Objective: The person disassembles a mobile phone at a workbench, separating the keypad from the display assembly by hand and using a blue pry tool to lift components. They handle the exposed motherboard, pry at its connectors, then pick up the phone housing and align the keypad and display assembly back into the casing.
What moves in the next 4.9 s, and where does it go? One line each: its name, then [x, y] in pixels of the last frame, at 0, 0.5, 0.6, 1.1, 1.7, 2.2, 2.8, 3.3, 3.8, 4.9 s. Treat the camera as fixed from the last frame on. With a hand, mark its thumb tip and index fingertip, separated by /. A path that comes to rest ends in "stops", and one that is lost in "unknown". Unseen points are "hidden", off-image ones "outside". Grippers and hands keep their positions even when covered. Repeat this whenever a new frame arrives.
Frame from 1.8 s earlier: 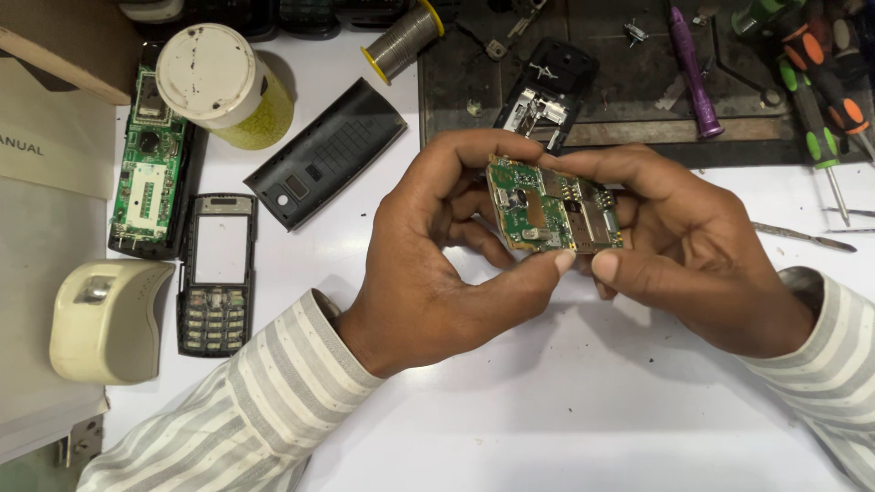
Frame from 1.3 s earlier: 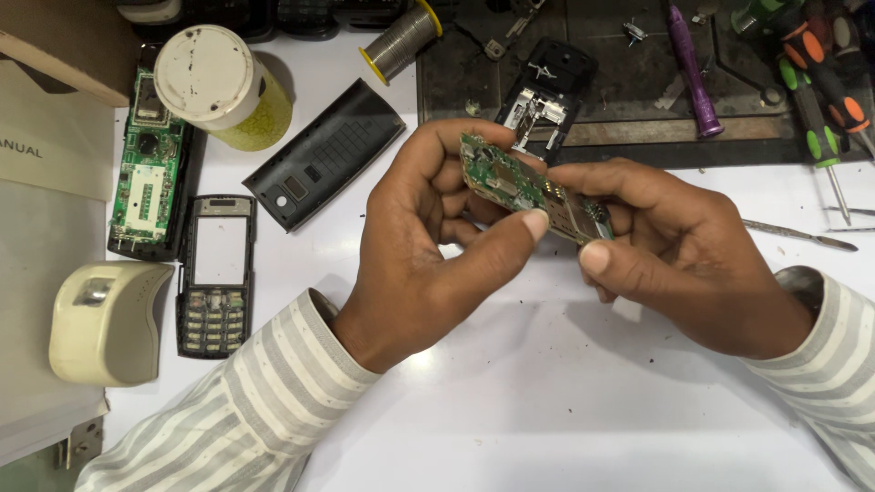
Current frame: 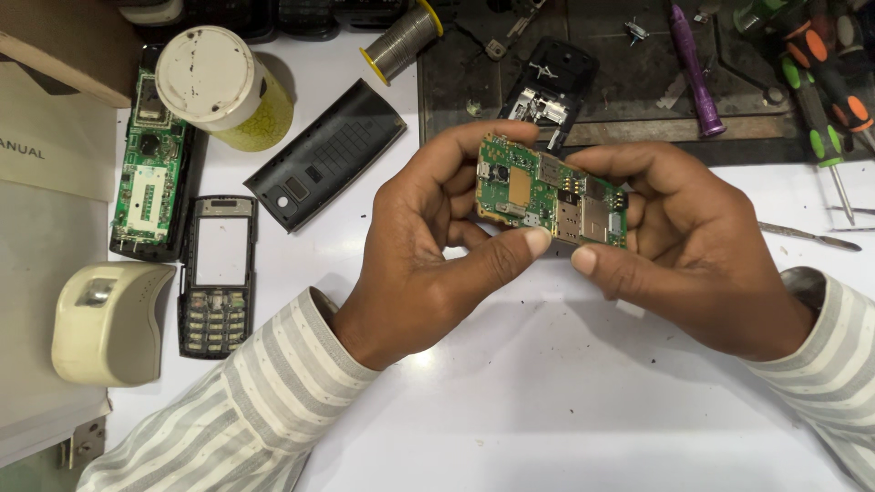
green phone motherboard: [551, 195] [550, 197] [550, 197] [555, 193] [555, 195] [554, 194] [584, 203] [596, 213] [597, 216] [610, 231]
left hand: [537, 241]/[528, 135] [539, 244]/[531, 137] [539, 244]/[531, 137] [536, 238]/[523, 115] [536, 240]/[526, 115] [511, 219]/[508, 109] [544, 221]/[536, 137] [557, 251]/[546, 149] [558, 254]/[544, 158] [572, 281]/[563, 185]
right hand: [585, 260]/[576, 168] [585, 258]/[576, 168] [584, 259]/[576, 168] [583, 256]/[589, 165] [581, 257]/[588, 166] [593, 260]/[582, 177] [621, 250]/[591, 164] [615, 252]/[597, 170] [619, 253]/[598, 173] [615, 265]/[605, 185]

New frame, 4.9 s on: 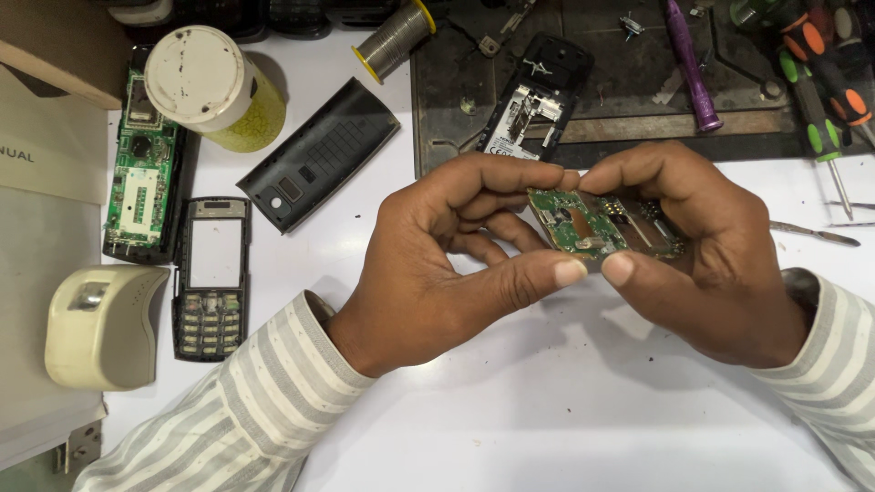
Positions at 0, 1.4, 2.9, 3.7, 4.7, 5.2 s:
left hand: [568, 276]/[559, 182] [565, 268]/[559, 170] [559, 259]/[550, 162] [562, 258]/[552, 164] [565, 279]/[561, 185] [566, 282]/[565, 185]

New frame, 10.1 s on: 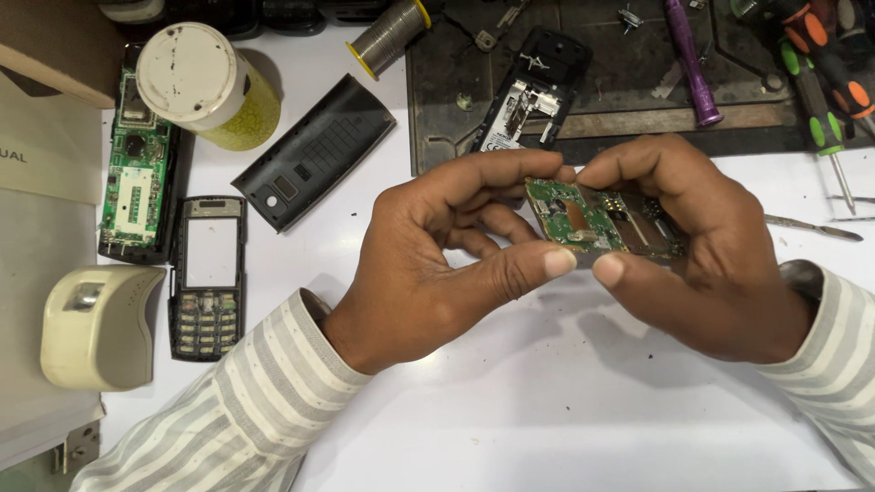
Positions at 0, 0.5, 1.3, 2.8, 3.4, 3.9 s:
green phone motherboard: [604, 219] [604, 218] [605, 216] [603, 219] [604, 221] [558, 227]
left hand: [561, 267]/[555, 165] [559, 262]/[552, 163] [560, 261]/[551, 162] [558, 262]/[550, 163] [557, 264]/[551, 165] [510, 189]/[537, 138]
right hand: [605, 261]/[599, 177] [626, 260]/[599, 174] [625, 256]/[600, 175] [622, 257]/[598, 175] [625, 263]/[595, 178] [630, 245]/[594, 179]

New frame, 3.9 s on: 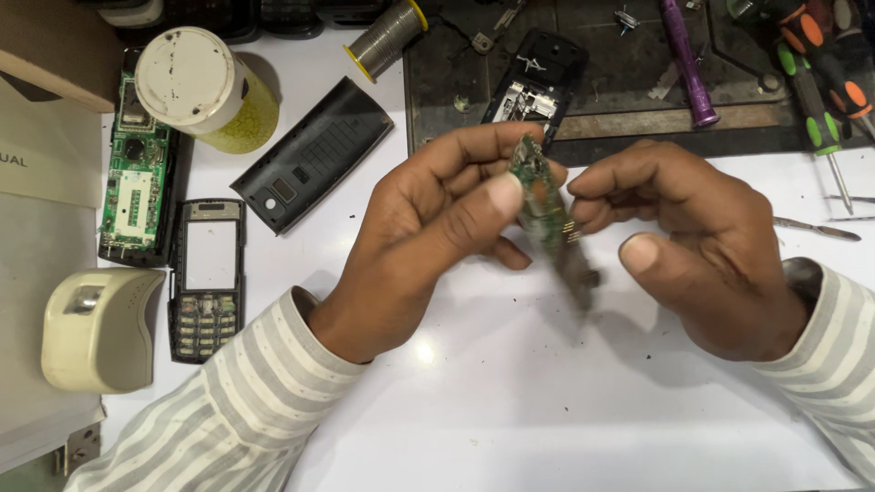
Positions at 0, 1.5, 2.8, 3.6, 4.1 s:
green phone motherboard: [552, 225] [497, 251] [513, 283] stops
blue cleaning brush: hidden hidden [597, 239] [632, 183] [604, 221]
left hand: [504, 189]/[531, 139] [478, 148]/[569, 172] [514, 157]/[613, 208] [506, 147]/[592, 197] [503, 148]/[609, 187]
right hand: [624, 243]/[588, 178] outside [652, 220]/[627, 219] [705, 187]/[670, 171] [679, 218]/[648, 213]

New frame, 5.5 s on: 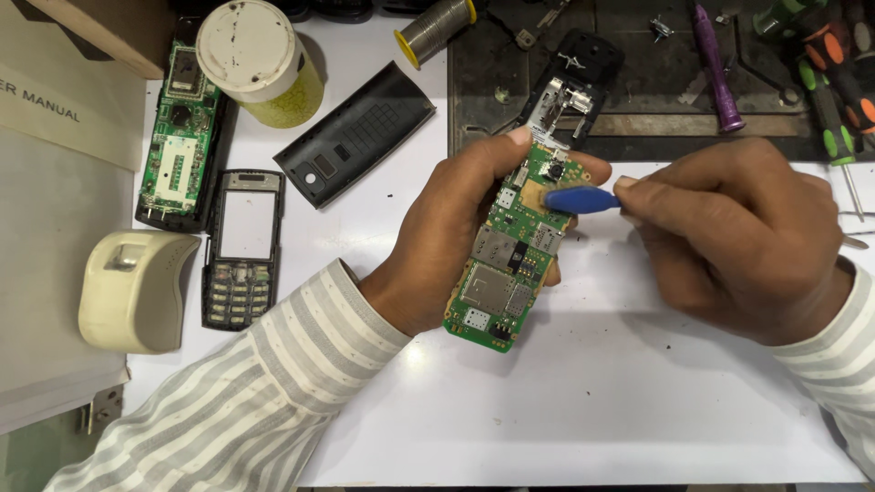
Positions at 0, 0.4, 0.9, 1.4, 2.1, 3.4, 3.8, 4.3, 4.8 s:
green phone motherboard: [517, 249] [527, 261] [527, 258] [506, 236] [514, 244] [515, 235] [479, 199] [463, 189] [476, 196]
blue cleaning brush: [593, 200] [549, 248] [542, 244] [563, 253] [527, 276] [487, 351] [512, 314] [532, 313] [523, 299]
left hand: [515, 128]/[598, 169] [534, 141]/[607, 186] [524, 138]/[601, 178] [483, 123]/[576, 150] [500, 136]/[579, 166] [499, 118]/[579, 160] [437, 81]/[537, 110] [402, 71]/[508, 98] [410, 87]/[505, 97]
right hand: [649, 199]/[637, 192] [607, 245]/[581, 231] [605, 250]/[574, 234] [621, 256]/[596, 242] [582, 274]/[553, 264] [539, 354]/[530, 334] [570, 313]/[539, 300] [573, 314]/[568, 290] [575, 307]/[559, 283]

